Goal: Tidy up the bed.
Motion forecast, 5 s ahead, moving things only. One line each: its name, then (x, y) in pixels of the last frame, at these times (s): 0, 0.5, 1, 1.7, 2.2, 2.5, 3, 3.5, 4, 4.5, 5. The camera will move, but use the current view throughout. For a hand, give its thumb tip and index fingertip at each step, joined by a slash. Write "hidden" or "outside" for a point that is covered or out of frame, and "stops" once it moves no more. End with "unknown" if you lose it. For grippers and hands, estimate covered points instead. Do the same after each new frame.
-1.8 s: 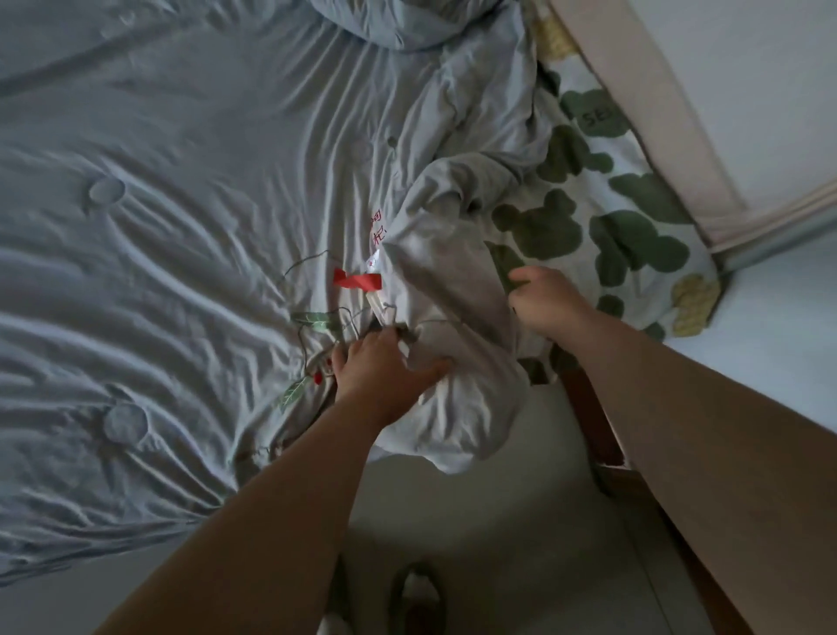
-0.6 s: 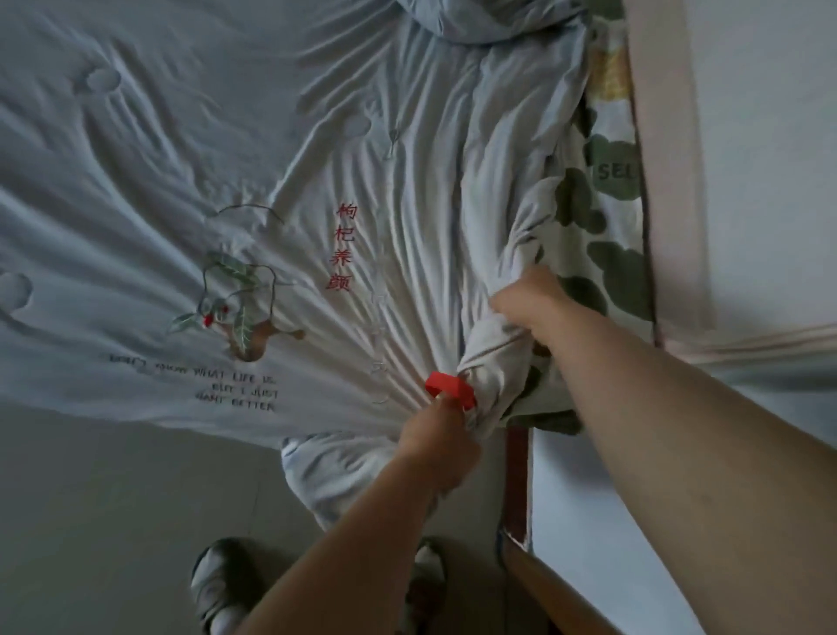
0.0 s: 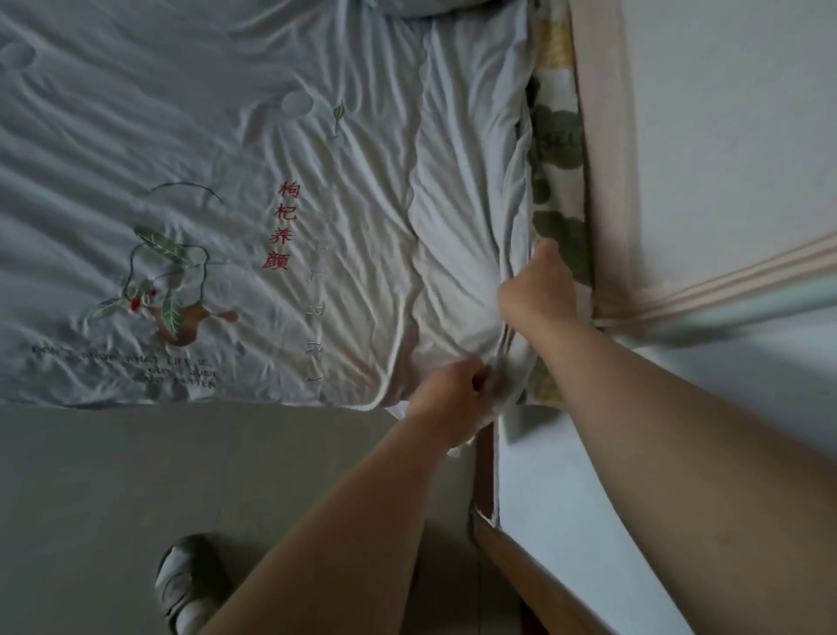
light grey embroidered quilt: (268, 203) (280, 200) (279, 151) (317, 86) (366, 82) (365, 81) (368, 129) (332, 153) (300, 139) (324, 97) (334, 70)
left hand: (497, 386)/(489, 384) (480, 361)/(485, 361) (395, 282)/(397, 258) (424, 182)/(428, 172) (534, 197)/(551, 190) (545, 194)/(536, 198) (576, 211)/(583, 213) (513, 240)/(512, 186) (435, 242)/(428, 203) (424, 144)/(432, 125) (451, 137)/(452, 99)
right hand: (523, 278)/(539, 247) (535, 275)/(561, 234) (531, 267)/(572, 228) (565, 204)/(570, 164) (524, 259)/(558, 247) (506, 303)/(537, 298) (605, 373)/(602, 380) (582, 351)/(569, 386) (546, 250)/(560, 236) (491, 129)/(504, 131) (551, 128)/(557, 127)

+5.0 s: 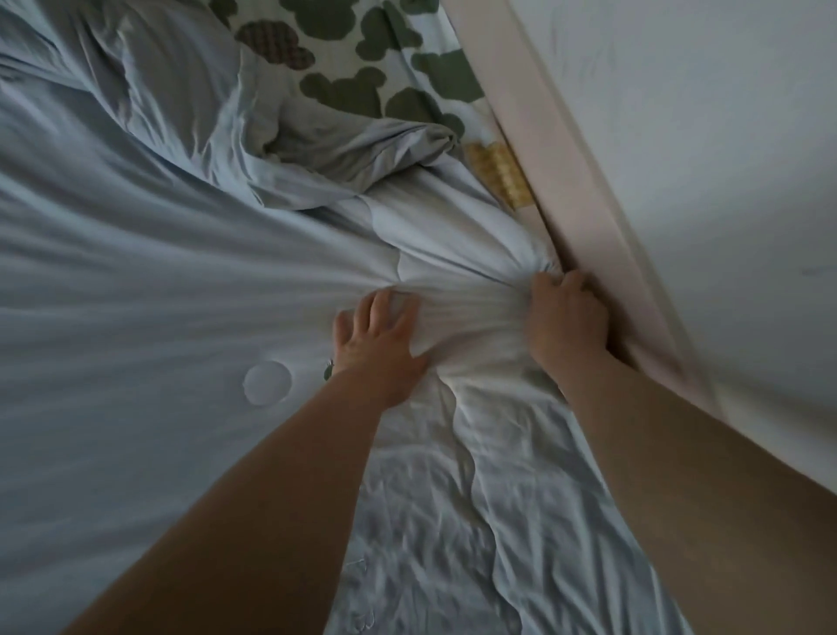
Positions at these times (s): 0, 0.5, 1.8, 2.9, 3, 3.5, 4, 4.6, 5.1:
light grey embroidered quilt: (255, 314) (224, 271) (247, 186) (236, 206) (243, 204) (231, 177) (223, 139) (229, 131) (223, 125)
left hand: (435, 346)/(414, 288) (336, 200)/(282, 208) (346, 173)/(322, 138) (333, 168)/(284, 131) (333, 168)/(287, 131) (329, 165)/(286, 125) (326, 142)/(294, 94) (320, 142)/(296, 99) (317, 139)/(295, 98)
right hand: (548, 293)/(549, 282) (437, 208)/(456, 194) (445, 127)/(425, 113) (400, 136)/(420, 114) (401, 137)/(415, 95) (391, 135)/(397, 93) (386, 135)/(397, 90) (389, 138)/(399, 93) (380, 116)/(381, 81)

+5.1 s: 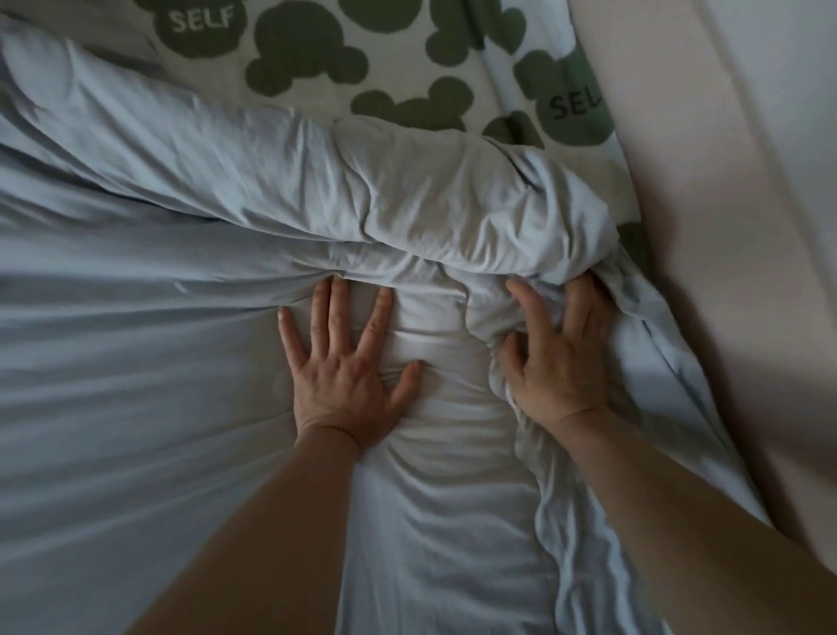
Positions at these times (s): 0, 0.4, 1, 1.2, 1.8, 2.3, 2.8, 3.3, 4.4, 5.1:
light grey embroidered quilt: (281, 354) (270, 336) (266, 292) (248, 295) (235, 272) (206, 248) (194, 242) (186, 201) (209, 145) (175, 169)
left hand: (417, 360)/(380, 288) (413, 359)/(376, 288) (391, 359)/(347, 289) (392, 358)/(349, 287) (297, 255)/(255, 190) (299, 256)/(256, 190) (294, 258)/(248, 201) (299, 260)/(254, 195) (286, 152)/(253, 96) (280, 154)/(242, 118)
right hand: (513, 327)/(518, 274) (420, 128)/(423, 78) (551, 36)/(567, 14) (402, 167)/(438, 79) (380, 226)/(389, 176) (294, 59)/(314, 70) (264, 125)/(289, 120) (348, 36)/outside (322, 61)/(338, 6) (260, 31)/(263, 37)

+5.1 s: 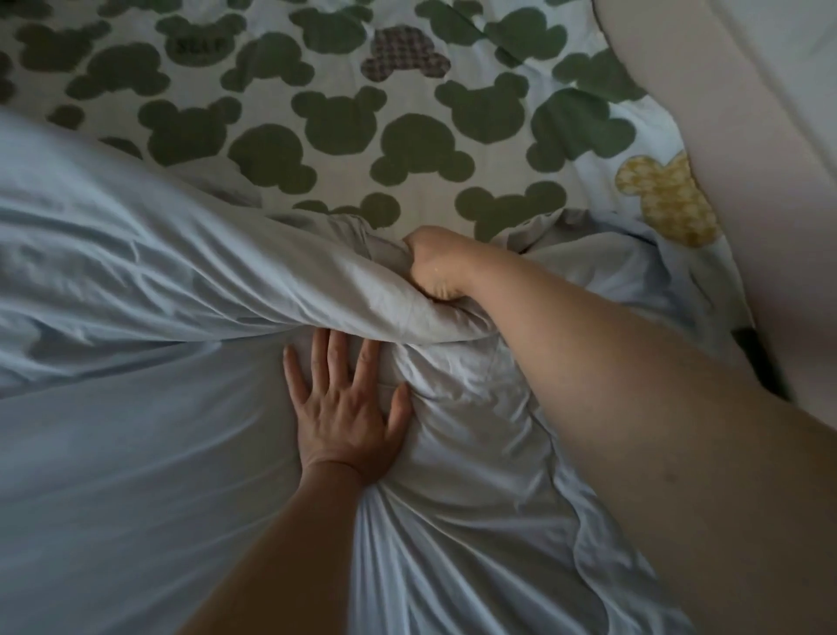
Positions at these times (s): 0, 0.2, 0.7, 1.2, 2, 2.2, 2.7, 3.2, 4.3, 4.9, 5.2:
light grey embroidered quilt: (294, 393) (301, 370) (319, 288) (352, 298) (367, 264) (371, 260) (366, 233) (358, 238) (356, 214) (371, 213) (378, 221)
left hand: (400, 386)/(366, 336) (401, 386)/(365, 322) (402, 388)/(369, 319) (404, 387)/(374, 322) (422, 303)/(407, 240) (420, 284)/(404, 227) (418, 272)/(405, 217) (416, 272)/(401, 212) (404, 244)/(387, 194) (412, 138)/(397, 95) (401, 120)/(388, 112)
right hand: (402, 268)/(400, 263) (426, 197)/(442, 179) (435, 205)/(496, 144) (477, 301)/(505, 259) (476, 294)/(495, 245) (474, 297)/(493, 248) (536, 156)/(620, 107) (551, 160)/(600, 122) (465, 192)/(503, 143) (467, 192)/(497, 186) (466, 192)/(491, 169)

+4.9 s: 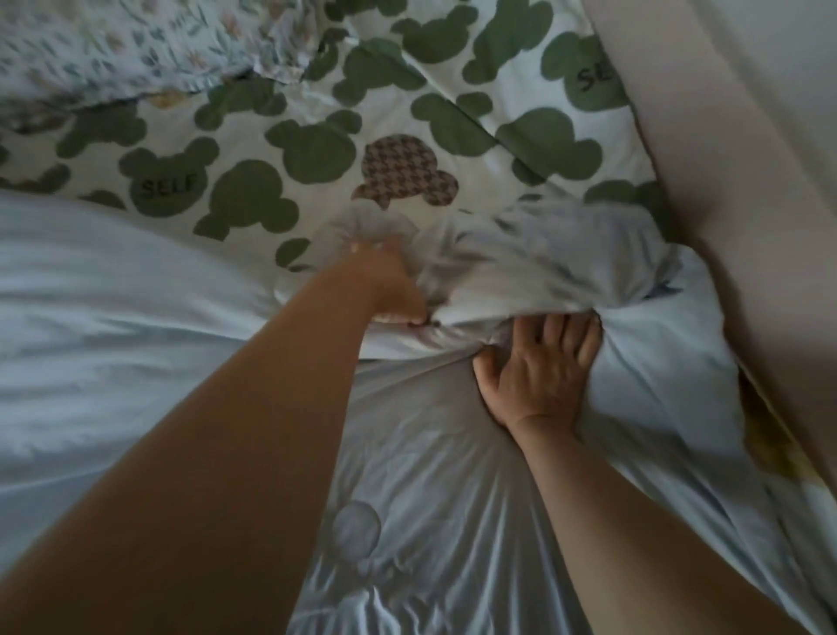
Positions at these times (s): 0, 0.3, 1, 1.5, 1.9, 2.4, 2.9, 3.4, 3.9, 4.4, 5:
light grey embroidered quilt: (379, 406) (389, 400) (423, 313) (400, 326) (388, 317) (377, 307) (312, 305) (302, 310) (296, 279) (322, 263) (333, 242)
left hand: (421, 314)/(399, 245) (407, 276)/(389, 259) (467, 205)/(459, 143) (382, 309)/(347, 262) (375, 306)/(346, 258) (369, 303)/(345, 255) (368, 305)/(344, 257) (367, 306)/(342, 259) (369, 306)/(340, 252) (366, 305)/(340, 254) (311, 115)/(293, 74)
right hand: (491, 352)/(525, 330) (490, 354)/(518, 315) (488, 349)/(518, 285) (490, 348)/(516, 283) (492, 348)/(517, 284) (491, 327)/(506, 270) (384, 149)/(381, 94) (380, 172)/(397, 167) (419, 85)/(450, 43) (392, 192)/(423, 146) (393, 185)/(419, 136)

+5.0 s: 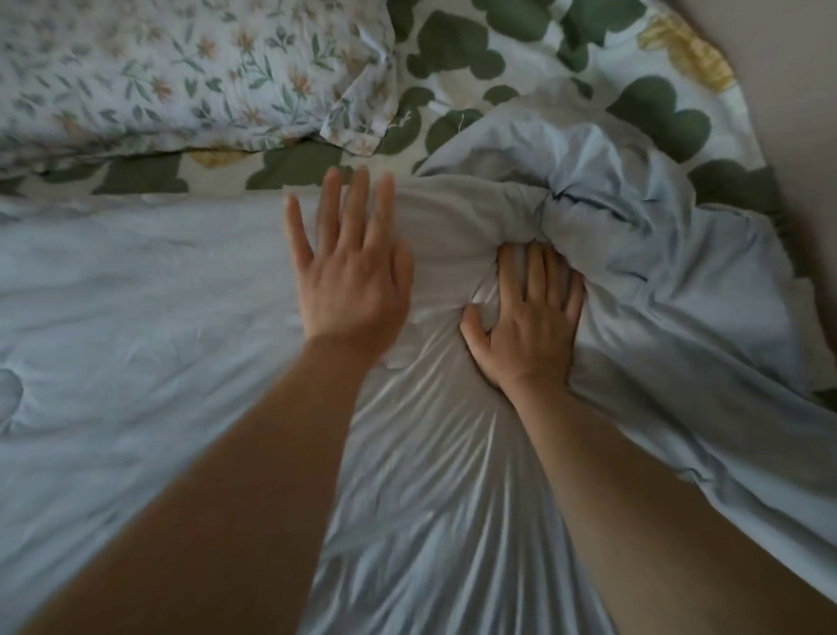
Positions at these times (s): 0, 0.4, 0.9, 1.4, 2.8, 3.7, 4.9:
light grey embroidered quilt: (399, 380) (424, 379) (427, 320) (403, 331) (227, 269) (327, 266) (361, 261)
left hand: (398, 239)/(379, 183) (398, 274)/(376, 255) (370, 144)/(364, 103) (362, 295)/(312, 237) (332, 293)/(297, 240) (329, 292)/(296, 239) (414, 279)/(368, 230)
right hand: (473, 304)/(512, 247) (472, 304)/(509, 252) (470, 301)/(507, 248) (474, 298)/(507, 245) (232, 54)/(239, 44) (429, 239)/(452, 191) (526, 111)/(595, 29)

